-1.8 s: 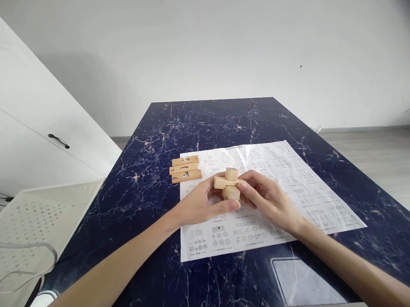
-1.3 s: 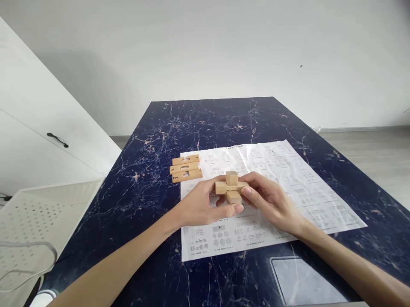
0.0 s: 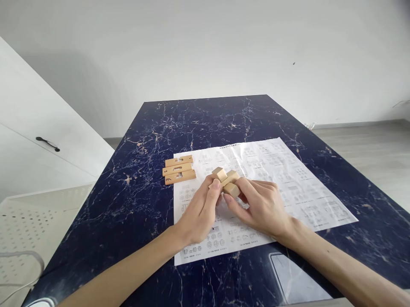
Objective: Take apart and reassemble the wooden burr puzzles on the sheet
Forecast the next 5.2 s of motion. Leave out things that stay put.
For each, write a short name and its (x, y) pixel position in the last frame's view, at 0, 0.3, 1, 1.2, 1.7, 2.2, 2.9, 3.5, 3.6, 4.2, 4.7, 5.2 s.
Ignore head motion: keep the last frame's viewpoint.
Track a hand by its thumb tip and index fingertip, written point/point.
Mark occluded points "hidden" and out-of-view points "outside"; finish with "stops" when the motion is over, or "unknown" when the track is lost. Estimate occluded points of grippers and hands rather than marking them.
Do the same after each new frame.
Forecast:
pale notched wooden block 2: (227, 181) (227, 180) (227, 181) (226, 179) (229, 181) (229, 186) (228, 186) (226, 184) (227, 184) (226, 185) (227, 187) (225, 203)
pale notched wooden block 3: (225, 182) (227, 181) (227, 181) (226, 179) (225, 183) (226, 183) (228, 177) (226, 177) (226, 177) (223, 176) (220, 173) (209, 175)
pale notched wooden block 1: (232, 189) (233, 187) (234, 187) (233, 185) hidden hidden hidden hidden hidden hidden hidden (200, 167)
left hand: (219, 178)/(233, 186) (221, 181)/(233, 187) (221, 183)/(235, 190) (220, 179)/(229, 194) (221, 176)/(221, 195) (221, 179)/(224, 178) (234, 190)/(231, 178) (225, 180)/(231, 179) (223, 179)/(229, 179) (237, 197)/(231, 184) (232, 190)/(228, 177) (205, 162)/(214, 169)
right hand: (227, 193)/(238, 202) (230, 190)/(240, 203) (229, 191)/(242, 204) (230, 188)/(242, 200) (230, 183)/(239, 179) (226, 192)/(235, 195) (226, 187)/(236, 196) (229, 182)/(237, 197) (230, 182)/(236, 197) (234, 181)/(241, 202) (236, 184)/(238, 202) (225, 205)/(236, 213)

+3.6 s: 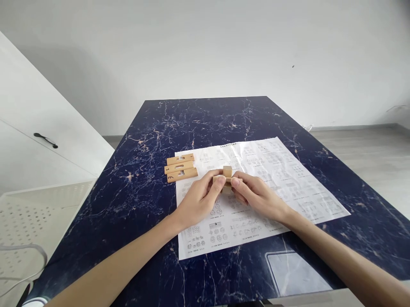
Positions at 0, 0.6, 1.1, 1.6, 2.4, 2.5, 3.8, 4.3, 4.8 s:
pale notched wooden block 2: (228, 181) (228, 182) (229, 183) (227, 199) (219, 203) stops
pale notched wooden block 3: (227, 174) (225, 174) (221, 171) (211, 172) (221, 176) (223, 178) (228, 178) (232, 180) (229, 192)
pale notched wooden block 1: hidden hidden hidden (202, 164) (210, 169) (213, 171) (217, 174) (220, 177) (217, 192)
left hand: (225, 176)/(230, 177) (238, 193)/(232, 181) (233, 186)/(229, 174) (208, 159)/(215, 167) (217, 168)/(214, 178) (219, 171)/(214, 180) (223, 175)/(215, 182) (227, 182)/(223, 172) (242, 211)/(233, 177)
right hand: (231, 179)/(236, 194) (236, 178)/(242, 198) (237, 180)/(239, 198) (227, 201)/(237, 209) (221, 196)/(235, 184) (223, 194)/(233, 175) (222, 193)/(222, 168) (234, 173)/(239, 193) (229, 183)/(241, 198)

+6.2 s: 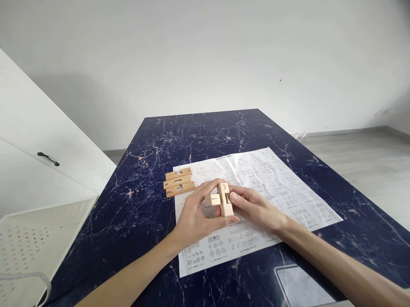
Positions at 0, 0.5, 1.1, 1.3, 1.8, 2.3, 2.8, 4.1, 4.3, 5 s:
pale notched wooden block 3: (225, 200) (224, 199) (224, 202) (214, 191) (224, 208) (235, 227) (231, 237) (218, 216) (213, 221) (204, 205)
left hand: (240, 220)/(230, 187) (240, 223)/(228, 185) (240, 226)/(225, 185) (229, 207)/(214, 176) (239, 228)/(226, 191) (247, 261)/(241, 211) (237, 268)/(243, 224) (227, 218)/(233, 207) (221, 212)/(224, 209) (211, 197)/(210, 190)
right hand: (228, 196)/(212, 199) (225, 195)/(214, 199) (226, 198)/(223, 203) (222, 196)/(220, 201) (223, 198)/(218, 200) (227, 206)/(218, 201) (224, 200)/(220, 199) (233, 182)/(230, 188) (233, 183)/(231, 189) (231, 186)/(229, 192)

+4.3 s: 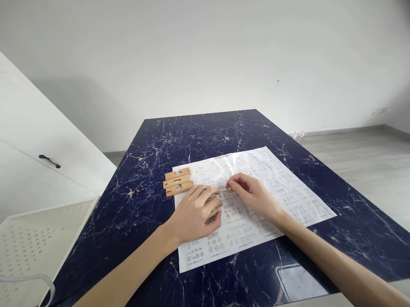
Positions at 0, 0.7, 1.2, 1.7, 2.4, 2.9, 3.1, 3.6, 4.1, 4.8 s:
pale notched wooden block 2: hidden hidden (193, 191) (191, 193) (172, 195) stops
pale notched wooden block 3: (211, 218) (203, 204) (197, 195) (195, 198) (178, 202) stops
left hand: (219, 210)/(222, 208) (209, 196)/(209, 189) (208, 194)/(203, 182) (209, 195)/(195, 200) (228, 226)/(218, 230) (223, 224)/(210, 233) (222, 226)/(209, 234) (221, 227)/(209, 235) (218, 225)/(210, 233) (213, 222)/(207, 230)
right hand: (231, 182)/(229, 188) (229, 185)/(226, 191) (227, 186)/(226, 193) (227, 187)/(227, 193) (223, 198)/(224, 204) (220, 194)/(225, 206) (219, 203)/(225, 214) (220, 201)/(221, 208) (219, 208)/(216, 214) (219, 210)/(219, 217)

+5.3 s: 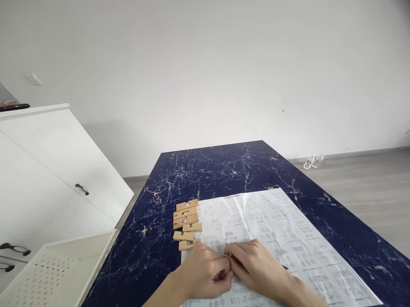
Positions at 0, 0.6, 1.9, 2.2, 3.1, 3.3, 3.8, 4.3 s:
left hand: (225, 272)/(218, 280) (227, 270)/(219, 279) (229, 271)/(221, 281) (233, 274)/(225, 282) (187, 214)/(190, 206) (188, 214)/(190, 205) (186, 211)/(189, 204) (186, 211)/(187, 202)
right hand: (233, 256)/(234, 267) (234, 256)/(234, 265) (234, 254)/(233, 262) (232, 253)/(230, 259) stops

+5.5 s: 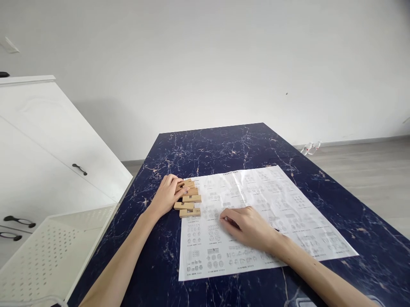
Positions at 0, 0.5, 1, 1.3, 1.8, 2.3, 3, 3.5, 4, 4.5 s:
flat slotted wooden piece 3: (188, 193) (188, 193) (189, 193) (189, 192) (189, 191) (187, 188) (181, 180) (221, 216) (223, 219) (235, 203)
pair of flat slotted wooden pieces: (185, 185) (184, 186) (183, 186) (183, 185) (182, 184) (179, 182) (171, 176) (208, 204) (217, 206) (215, 214)
left hand: (187, 187)/(185, 183) (189, 187)/(181, 191) (189, 186)/(179, 192) (187, 187)/(176, 194) (188, 186)/(174, 193) (186, 185)/(174, 192) (180, 175)/(176, 183) (221, 206)/(210, 214) (215, 200)/(217, 216) (208, 196)/(227, 220)
right hand: (224, 219)/(223, 226) (224, 219)/(223, 226) (224, 219)/(223, 226) (224, 220)/(223, 226) (224, 220)/(223, 226) (223, 220)/(223, 226) (223, 220)/(223, 226) (234, 199)/(234, 218) (229, 205)/(236, 218) (243, 186)/(234, 197)

